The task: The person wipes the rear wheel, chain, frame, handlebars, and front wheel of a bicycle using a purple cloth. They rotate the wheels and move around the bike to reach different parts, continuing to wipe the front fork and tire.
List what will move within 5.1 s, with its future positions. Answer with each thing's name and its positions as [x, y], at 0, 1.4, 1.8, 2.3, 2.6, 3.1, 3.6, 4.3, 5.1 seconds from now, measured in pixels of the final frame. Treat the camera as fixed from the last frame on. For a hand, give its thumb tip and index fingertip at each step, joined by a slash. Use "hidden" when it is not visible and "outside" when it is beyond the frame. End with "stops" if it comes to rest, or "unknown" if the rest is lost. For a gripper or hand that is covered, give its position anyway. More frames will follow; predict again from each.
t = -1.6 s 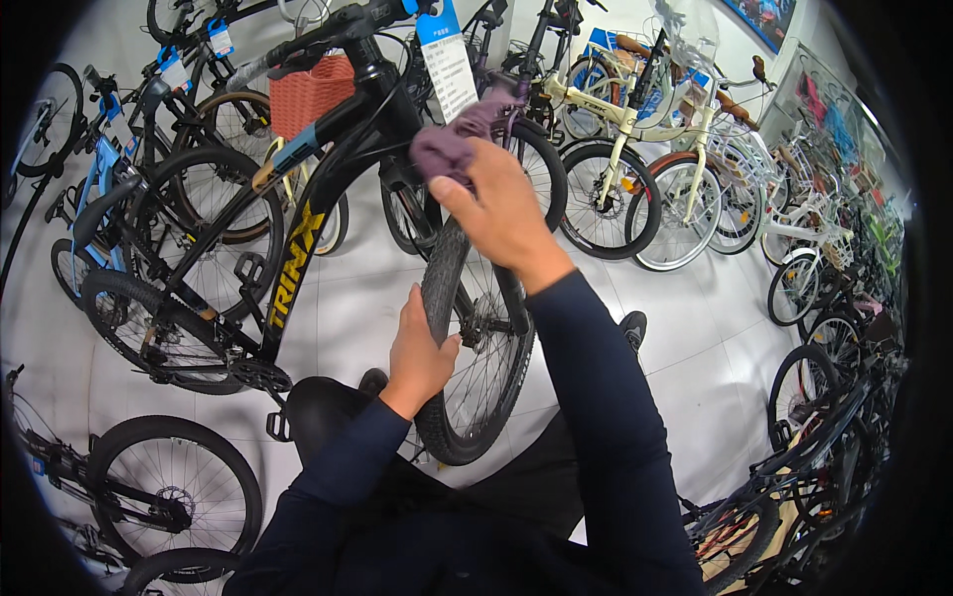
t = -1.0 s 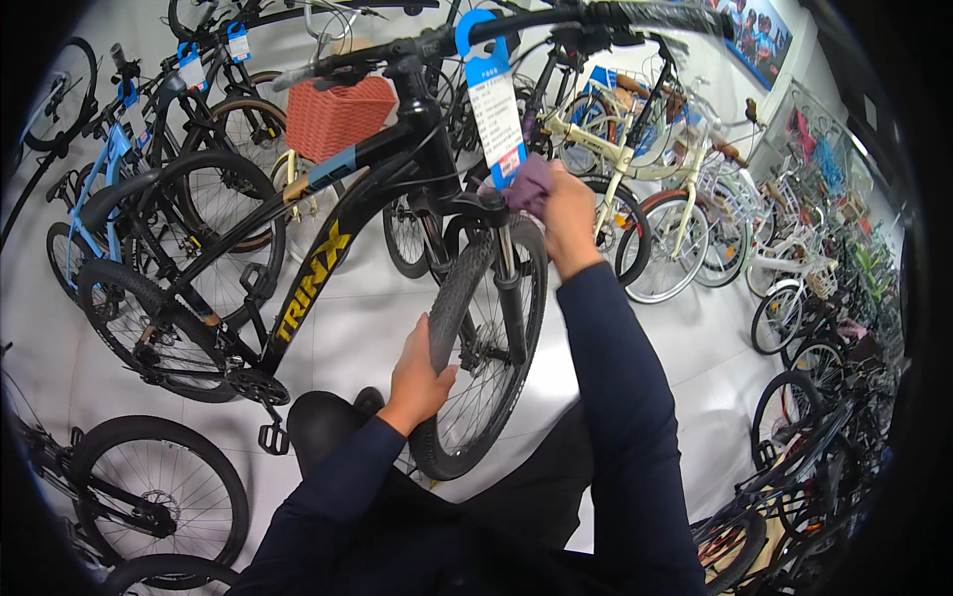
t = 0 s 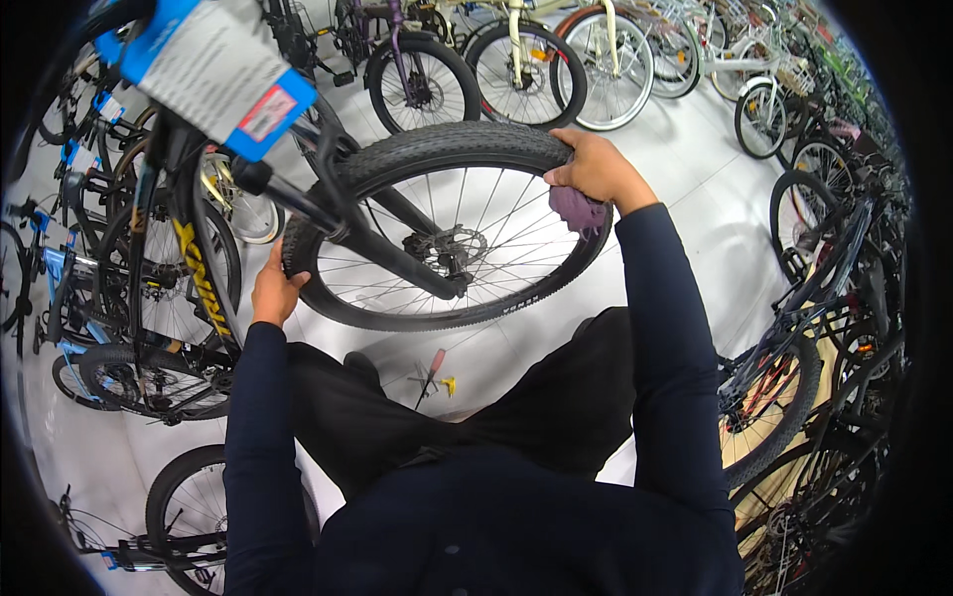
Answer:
purple cloth: [576, 209] [468, 284] [467, 319] [461, 324] [479, 306] [487, 319] [472, 312] [495, 295] [475, 304]
black TRINX mountain bike: [372, 231] [378, 256] stops
left hand: [303, 275]/[283, 235] [404, 261]/[399, 261] [409, 266]/[403, 261] [411, 266]/[406, 262] [412, 262]/[406, 262] stops
right hand: [550, 177]/[555, 138] [462, 289]/[475, 283] [476, 305]/[469, 307] [478, 301]/[470, 293] [493, 289]/[493, 285] [506, 306]/[496, 301] [495, 292]/[488, 292] [518, 287]/[504, 279] [485, 296]/[474, 290]

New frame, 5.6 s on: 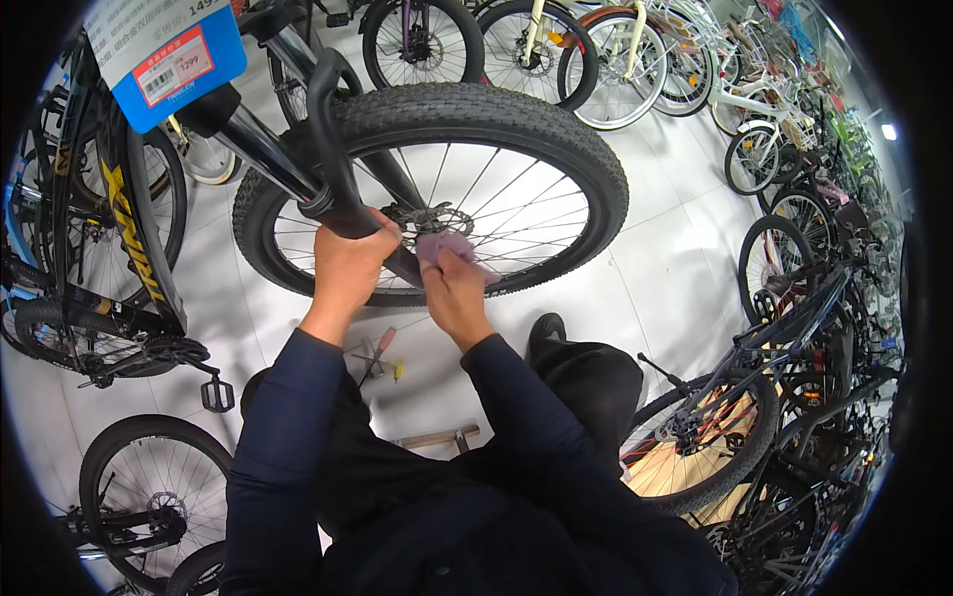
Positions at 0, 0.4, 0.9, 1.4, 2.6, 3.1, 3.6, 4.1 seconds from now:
purple cloth: [445, 249] [473, 255] [480, 270] [422, 307] [486, 275] [429, 328] [433, 313] [460, 255]
left hand: [396, 231]/[388, 228] [394, 236]/[385, 222] [382, 238]/[372, 219] [408, 254]/[398, 232] [397, 252]/[387, 230] [401, 260]/[392, 236] stops
right hand: [426, 262]/[439, 276] [490, 254]/[481, 238] [495, 277]/[499, 280] [448, 289]/[445, 294] [510, 269]/[501, 242] [450, 303]/[444, 305] [454, 286]/[456, 283] [479, 241]/[476, 232]

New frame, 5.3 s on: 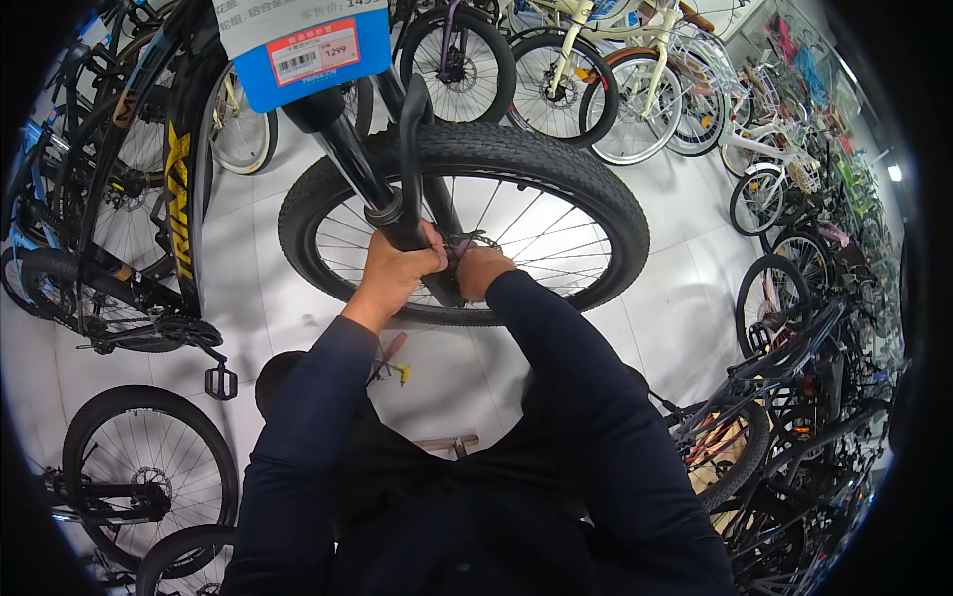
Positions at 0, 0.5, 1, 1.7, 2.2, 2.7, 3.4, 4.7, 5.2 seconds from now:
purple cloth: [460, 253] [458, 257] [463, 266] [463, 261] [454, 257] [462, 259] [529, 287] [475, 262] [466, 255]
right hand: [466, 289]/[471, 280] [466, 281]/[471, 276] [480, 291]/[480, 282] [481, 288]/[470, 258] [463, 272]/[467, 267] [467, 265]/[481, 257] [533, 294]/[544, 288] [480, 290]/[483, 265] [467, 296]/[467, 279]

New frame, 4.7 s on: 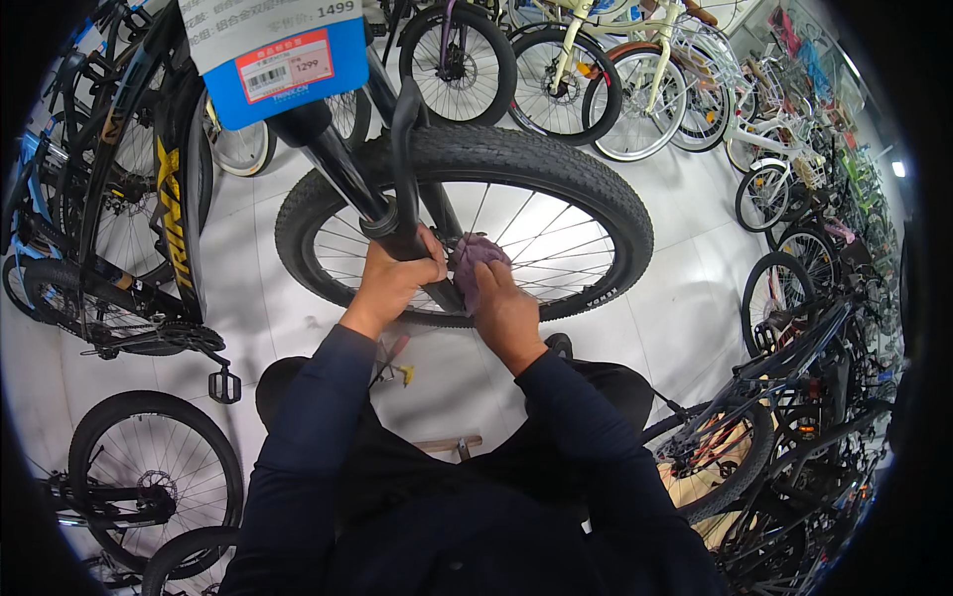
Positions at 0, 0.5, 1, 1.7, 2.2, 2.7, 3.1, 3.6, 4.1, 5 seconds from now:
purple cloth: [476, 265] [467, 257] [468, 262] [458, 251] [457, 255] [456, 259] [469, 262] [487, 267] [539, 286] [500, 297]
right hand: [482, 293]/[484, 268] [469, 298]/[469, 281] [474, 300]/[475, 287] [465, 288]/[470, 285] [463, 270]/[469, 261] [468, 282]/[471, 279] [475, 292]/[469, 284] [485, 285]/[480, 270] [542, 305]/[548, 257] [506, 300]/[512, 267]

